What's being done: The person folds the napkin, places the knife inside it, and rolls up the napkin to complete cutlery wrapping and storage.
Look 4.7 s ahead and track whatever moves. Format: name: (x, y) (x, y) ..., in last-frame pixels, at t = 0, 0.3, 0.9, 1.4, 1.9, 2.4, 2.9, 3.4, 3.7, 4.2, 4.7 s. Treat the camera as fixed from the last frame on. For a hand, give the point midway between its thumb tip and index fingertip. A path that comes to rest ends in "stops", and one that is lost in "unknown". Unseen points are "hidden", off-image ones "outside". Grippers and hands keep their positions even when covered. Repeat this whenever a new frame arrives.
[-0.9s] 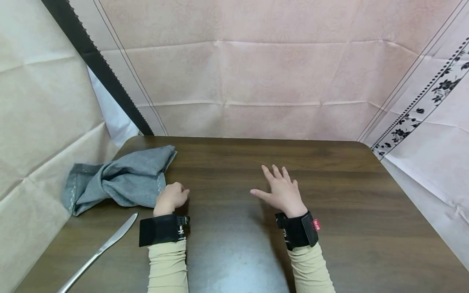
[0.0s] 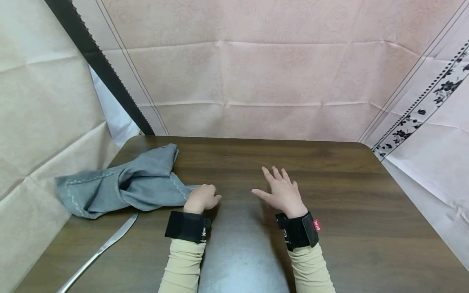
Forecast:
gray cloth napkin: (130, 184) (139, 189) (149, 192) (149, 191) (148, 193) (163, 195) (182, 191) (211, 192) (223, 195) (237, 196) (238, 195)
left hand: (216, 200) (231, 203) (240, 202) (215, 181) (213, 181) (214, 182) (212, 185) (218, 185) (215, 182) (208, 184) (210, 192)

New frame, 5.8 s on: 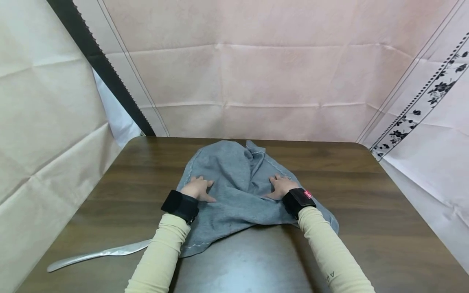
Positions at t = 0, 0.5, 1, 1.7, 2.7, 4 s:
gray cloth napkin: (243, 191) (250, 191) (255, 193) (256, 201) (256, 207) (254, 206)
left hand: (213, 191) (213, 191) (213, 192) (209, 183) (197, 172) (204, 160)
right hand: (265, 186) (282, 192) (295, 201) (297, 187) (293, 185) (293, 186)

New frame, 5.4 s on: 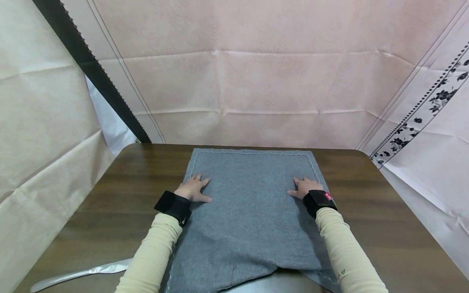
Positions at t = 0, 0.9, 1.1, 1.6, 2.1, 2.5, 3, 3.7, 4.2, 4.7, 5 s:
gray cloth napkin: (251, 210) (256, 212) (256, 211) (257, 212) (258, 211) (258, 210) (258, 217) stops
right hand: (291, 186) (302, 221) (301, 221) (308, 255) (314, 277) (317, 274) (327, 284) (308, 246) (313, 256) stops

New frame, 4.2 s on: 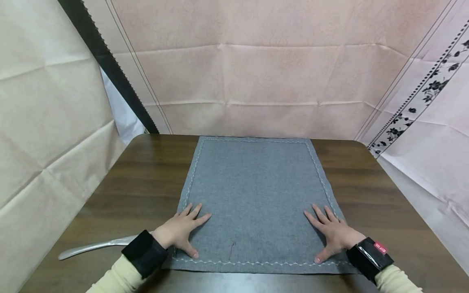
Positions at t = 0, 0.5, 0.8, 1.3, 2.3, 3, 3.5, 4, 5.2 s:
gray cloth napkin: (259, 200) (258, 201) (258, 201) (259, 201) (264, 198) (267, 195) (272, 194) stops
right hand: (307, 235) (308, 236) (308, 236) (306, 234) (214, 215) (230, 196) (241, 195) (235, 197) (230, 196)

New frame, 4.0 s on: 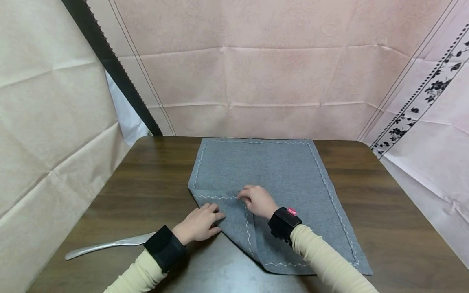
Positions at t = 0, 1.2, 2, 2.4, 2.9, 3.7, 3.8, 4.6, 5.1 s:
left hand: (221, 223) (221, 224) (225, 223) (230, 222) (235, 221) (243, 220) (244, 220) (249, 217) (253, 215)
right hand: (238, 197) (233, 197) (246, 187) (250, 184) (255, 180) (262, 176) (262, 176) (269, 171) (276, 165)

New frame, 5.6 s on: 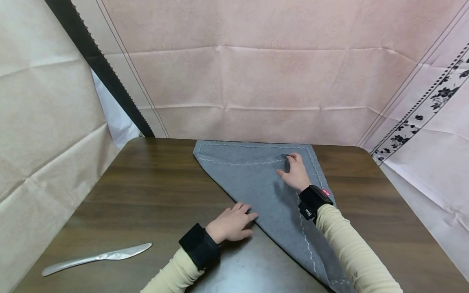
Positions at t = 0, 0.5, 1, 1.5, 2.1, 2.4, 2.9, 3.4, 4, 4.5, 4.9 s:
gray cloth napkin: (276, 197) (276, 194) (277, 190) (280, 187) (284, 184) (287, 182) (287, 180) (286, 181) (287, 182) (288, 183) (283, 175)
right hand: (281, 163) (287, 160) (293, 156) (298, 152) (303, 148) (305, 147) (305, 146) (304, 151) (305, 149) (300, 160) (281, 192)

